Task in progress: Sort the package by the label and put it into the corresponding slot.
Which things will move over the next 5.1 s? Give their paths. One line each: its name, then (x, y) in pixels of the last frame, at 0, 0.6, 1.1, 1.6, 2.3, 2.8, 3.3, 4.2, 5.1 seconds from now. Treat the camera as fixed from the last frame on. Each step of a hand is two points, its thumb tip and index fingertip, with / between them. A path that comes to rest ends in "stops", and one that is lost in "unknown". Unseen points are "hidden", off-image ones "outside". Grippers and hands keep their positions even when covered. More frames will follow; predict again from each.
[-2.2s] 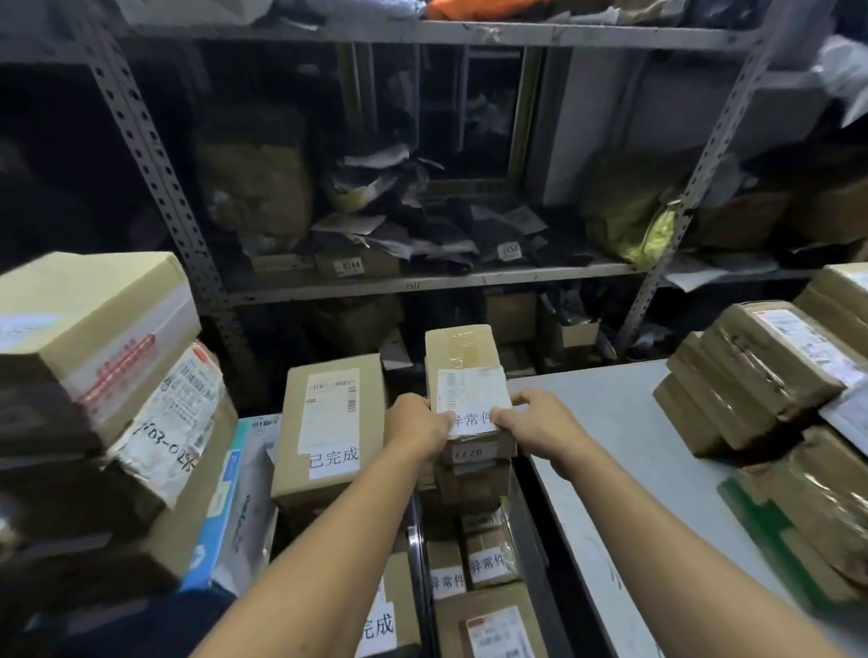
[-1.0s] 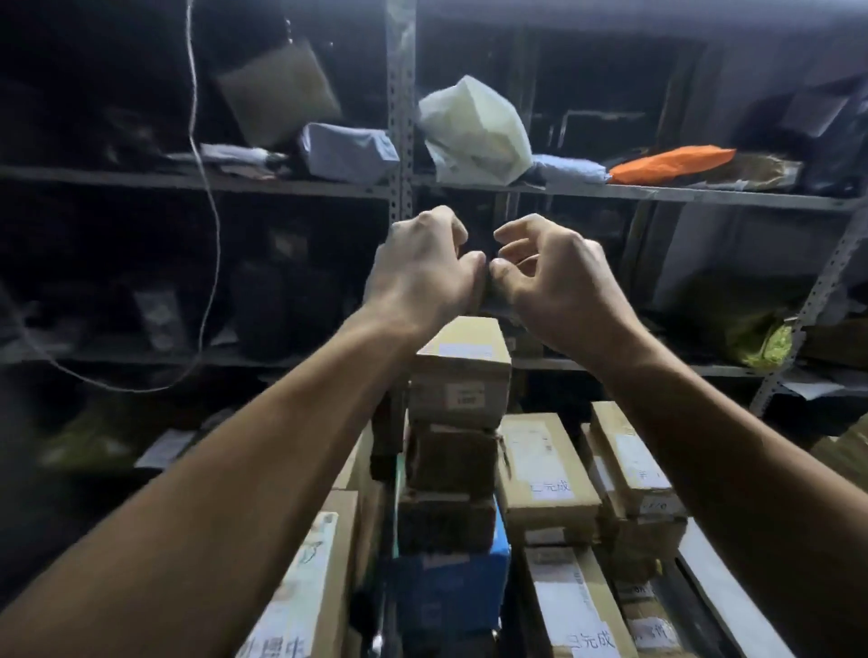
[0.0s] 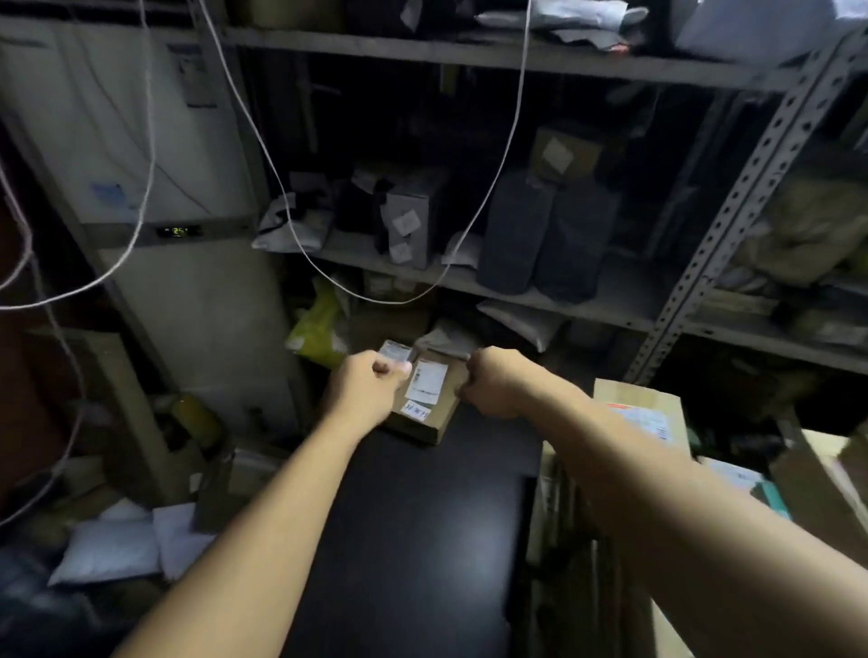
wide cardboard box labeled 异常件: (430, 393) (430, 393) (435, 405) (452, 382) (512, 339) (693, 330) outside outside outside
left hand: (408, 363)/(400, 375) (402, 395)/(383, 384) (400, 404)/(396, 404) (411, 376)/(409, 378) (460, 339)/(454, 367) (734, 330)/(701, 405) unknown
right hand: (454, 386)/(468, 384) (429, 407)/(452, 402) (440, 410)/(443, 415) (462, 381)/(472, 383) (582, 365)/(581, 368) outside unknown

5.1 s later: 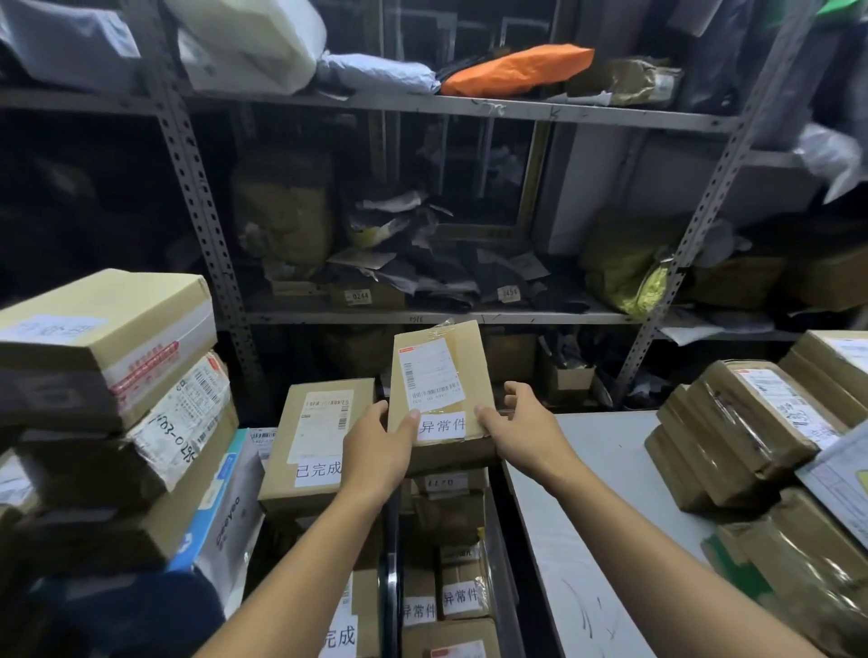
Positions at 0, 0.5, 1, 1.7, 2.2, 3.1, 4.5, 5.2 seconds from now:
wide cardboard box labeled 异常件: (441, 391) (437, 390) (430, 395) (457, 394) (457, 393) (467, 388) stops
left hand: (412, 408)/(396, 399) (407, 410)/(394, 404) (390, 409)/(383, 408) (419, 413)/(403, 392) (409, 403)/(384, 378) (202, 499)/(193, 437) outside outside
right hand: (477, 402)/(504, 378) (466, 403)/(489, 380) (461, 404)/(480, 386) (483, 412)/(503, 390) (478, 401)/(496, 370) (227, 480)/(293, 392) outside outside

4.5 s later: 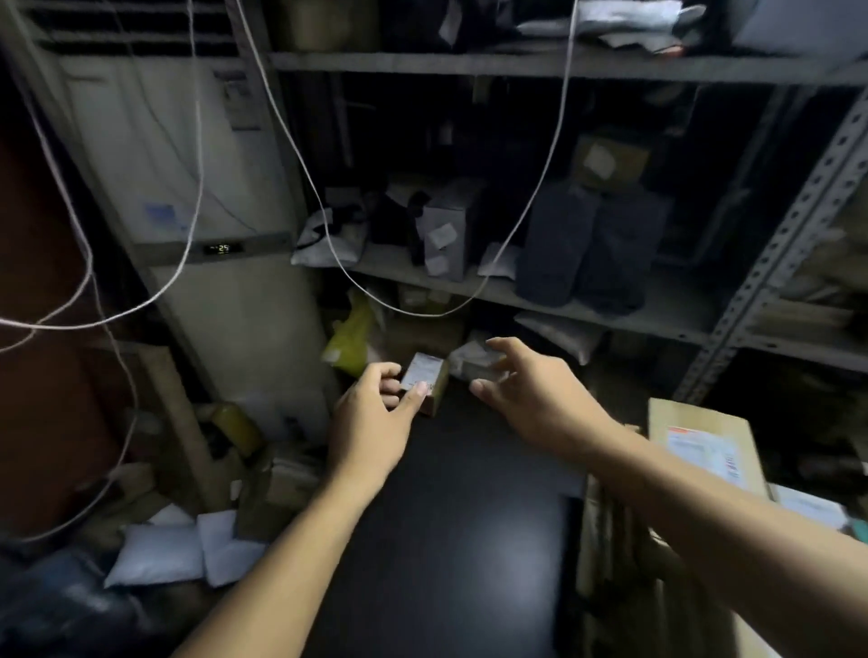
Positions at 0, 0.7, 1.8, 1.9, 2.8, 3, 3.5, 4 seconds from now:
small cardboard box labeled 已完成: (425, 380) (425, 380) (414, 388) (419, 415) outside outside outside outside
left hand: (420, 383)/(401, 369) (405, 371)/(387, 363) (394, 401)/(390, 401) (397, 431)/(392, 431) outside outside unknown
right hand: (469, 380)/(486, 339) (433, 385)/(454, 381) (433, 390)/(440, 405) (441, 417)/(449, 435) outside outside unknown

